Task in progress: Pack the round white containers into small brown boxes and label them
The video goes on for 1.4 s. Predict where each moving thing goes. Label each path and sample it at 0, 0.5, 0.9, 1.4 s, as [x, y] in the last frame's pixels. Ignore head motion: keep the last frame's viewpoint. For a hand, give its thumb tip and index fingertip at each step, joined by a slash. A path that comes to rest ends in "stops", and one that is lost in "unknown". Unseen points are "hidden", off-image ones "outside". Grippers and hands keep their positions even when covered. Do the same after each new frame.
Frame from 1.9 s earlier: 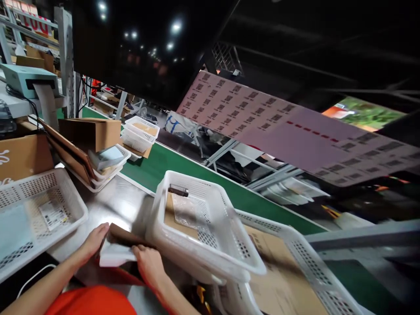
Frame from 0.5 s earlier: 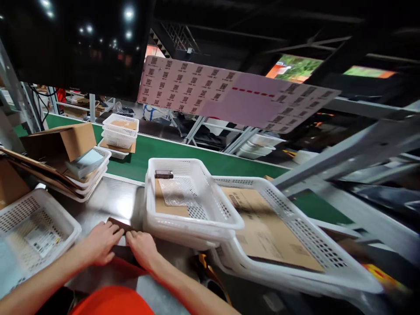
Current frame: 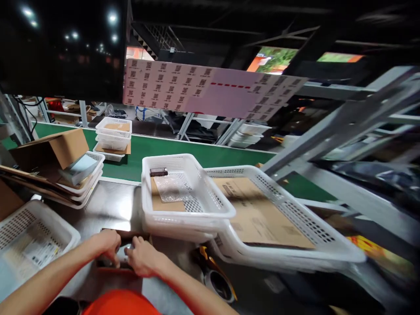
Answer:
white wrapped packet: [122, 254] [115, 255] [126, 261] [130, 255]
left hand: [117, 267]/[114, 257] [109, 244]/[105, 248] [128, 264]/[126, 257] [128, 270]/[132, 246]
right hand: [128, 262]/[129, 256] [122, 261]/[127, 258] [132, 262]/[126, 255] [138, 274]/[137, 245]

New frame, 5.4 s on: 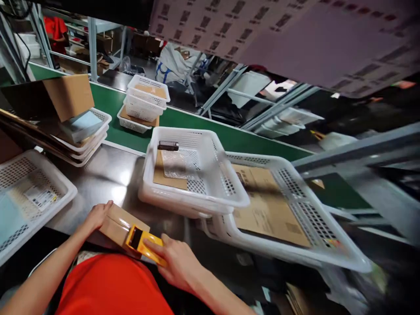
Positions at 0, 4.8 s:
small brown cardboard box: [123, 229] [110, 205]
yellow tape dispenser: [147, 245] [185, 239]
left hand: [112, 201]/[109, 215] [108, 225]/[108, 227]
right hand: [164, 268]/[145, 243] [107, 227]/[107, 227]

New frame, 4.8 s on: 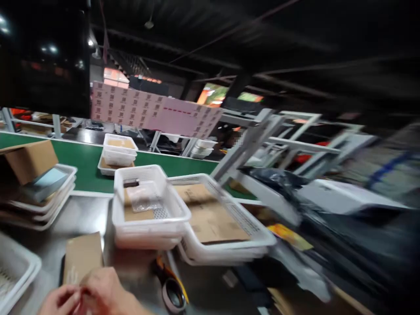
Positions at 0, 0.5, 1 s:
white shipping label: hidden outside [80, 264]
left hand: [79, 294]/[80, 303] outside outside
right hand: [77, 299]/[78, 300] [85, 311]/[80, 313] [87, 249]/[84, 244]

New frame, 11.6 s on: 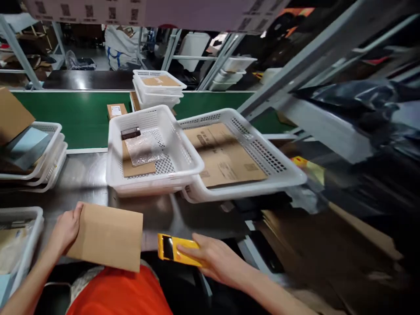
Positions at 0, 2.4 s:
larger brown box with white lettering: [106, 236] [47, 223]
light blue and tan flat package in clear wrap: [10, 258] outside
left hand: [81, 203]/[82, 220] outside
right hand: [204, 263]/[176, 248] outside

